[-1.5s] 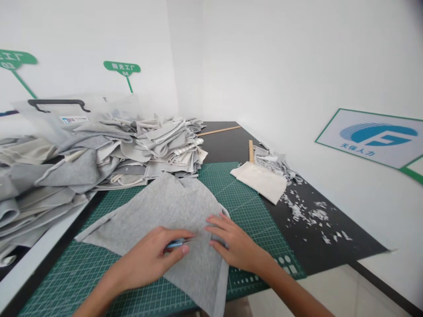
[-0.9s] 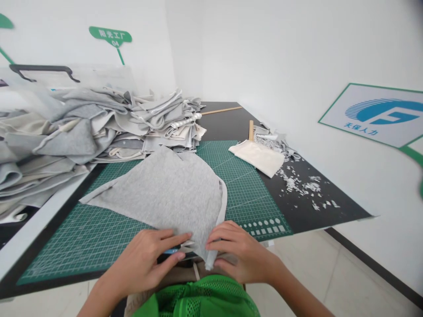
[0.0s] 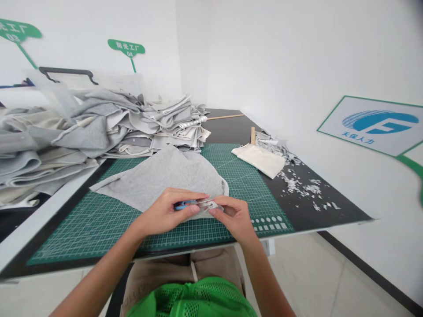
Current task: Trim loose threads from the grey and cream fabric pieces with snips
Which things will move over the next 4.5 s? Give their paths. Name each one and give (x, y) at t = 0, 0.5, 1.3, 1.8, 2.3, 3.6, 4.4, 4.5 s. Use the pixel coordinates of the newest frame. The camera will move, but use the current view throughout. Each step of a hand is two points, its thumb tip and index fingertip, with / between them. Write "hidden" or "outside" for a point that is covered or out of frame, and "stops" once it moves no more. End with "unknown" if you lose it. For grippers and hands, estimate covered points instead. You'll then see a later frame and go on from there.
grey fabric piece: (171, 176) (170, 169) (168, 168) (166, 170) (167, 170) (163, 161) (177, 167) (176, 167)
blue-handled thread snips: (190, 205) (186, 181) (185, 187) (184, 189) (184, 190) (195, 160) (195, 192) (194, 195)
left hand: (199, 206)/(209, 196) (190, 178)/(197, 177) (193, 190)/(199, 179) (192, 190)/(199, 180) (192, 189)/(198, 181) (192, 160)/(200, 158) (205, 198)/(214, 185) (205, 200)/(214, 187)
right hand: (209, 209)/(208, 206) (203, 184)/(202, 180) (199, 193)/(197, 185) (199, 193)/(196, 186) (198, 191)/(196, 184) (203, 196)/(200, 191) (215, 203)/(213, 193) (215, 202)/(214, 192)

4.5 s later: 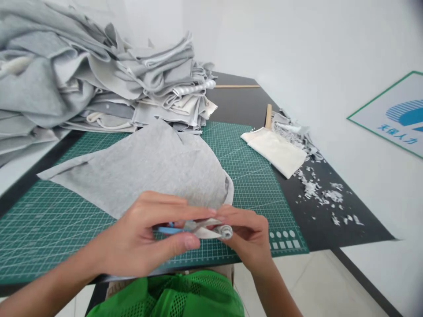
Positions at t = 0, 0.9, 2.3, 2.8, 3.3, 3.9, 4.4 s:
grey fabric piece: (157, 169) (158, 173) (165, 170) (170, 161) (166, 164) stops
blue-handled thread snips: (185, 228) (196, 234) (197, 235) (194, 215) (187, 217) (197, 226) (197, 226)
left hand: (202, 238)/(221, 213) (203, 243)/(219, 218) (200, 241)/(217, 220) (203, 228)/(220, 209) (194, 232)/(211, 210) (197, 235)/(214, 213) (198, 233)/(212, 217)
right hand: (219, 235)/(219, 224) (219, 226)/(220, 220) (220, 224)/(219, 216) (221, 224)/(221, 210) (218, 216)/(211, 218) (217, 216)/(213, 224) (217, 217)/(212, 214)

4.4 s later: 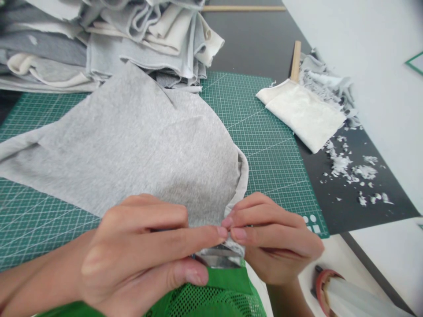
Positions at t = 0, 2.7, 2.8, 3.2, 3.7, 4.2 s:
grey fabric piece: (139, 150) (156, 154) (158, 156) (155, 154) (160, 159) (213, 143)
blue-handled thread snips: (205, 256) hidden (225, 252) (224, 253) (240, 255) (274, 215)
right hand: (235, 232)/(229, 237) (232, 247)/(235, 248) (232, 251)/(235, 248) (232, 255)/(237, 254) (246, 258)/(253, 249) (293, 232)/(288, 220)

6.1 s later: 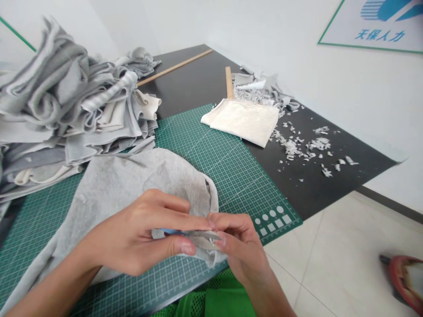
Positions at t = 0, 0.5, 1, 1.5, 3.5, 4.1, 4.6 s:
grey fabric piece: (135, 189) (138, 191) (139, 189) (142, 191) stops
blue-handled thread snips: (186, 233) (195, 239) (204, 247) (205, 251) hidden hidden (194, 253)
left hand: (198, 242)/(220, 234) (196, 252)/(214, 240) (195, 252)/(219, 233) (195, 257)/(217, 238) unknown
right hand: (216, 242)/(215, 234) (219, 241)/(214, 237) (221, 242)/(218, 234) (218, 243)/(213, 243) (214, 247)/(208, 248) (213, 248)/(208, 244) (207, 240)/(204, 241)

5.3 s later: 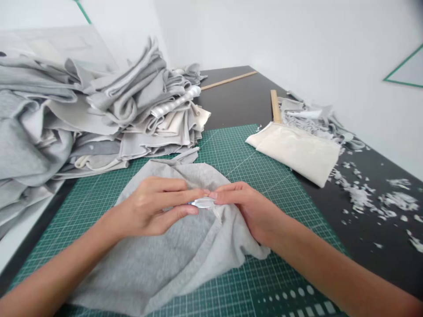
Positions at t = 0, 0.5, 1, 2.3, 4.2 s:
grey fabric piece: (169, 247) (172, 229) (181, 232) (185, 201) (193, 207)
blue-handled thread snips: (197, 203) (198, 199) (204, 206) (207, 242) (203, 271)
left hand: (195, 209)/(209, 194) (194, 205)/(206, 191) (197, 215)/(209, 196) (199, 244)/(220, 227) (194, 289)/(223, 253)
right hand: (212, 204)/(215, 207) (207, 194)/(211, 199) (210, 198)/(218, 204) (216, 228)/(217, 231) (219, 273)/(219, 271)

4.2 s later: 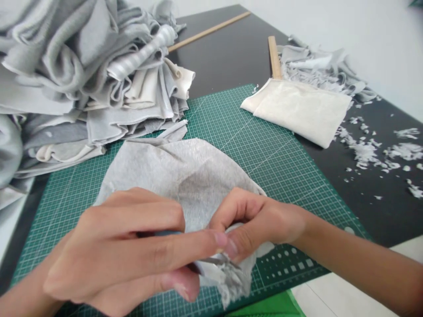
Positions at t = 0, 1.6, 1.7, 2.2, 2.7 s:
grey fabric piece: (182, 189) (164, 185) (166, 184) (180, 262) (204, 265)
blue-handled thread snips: (202, 262) (198, 241) (198, 235) outside hidden
left hand: (192, 282)/(224, 238) (212, 250)/(207, 258) (211, 249)/(202, 258) outside/(373, 95) unknown
right hand: (222, 260)/(221, 260) (220, 262)/(219, 260) (219, 257)/(218, 256) (204, 212)/(199, 218) (212, 209)/(202, 210)

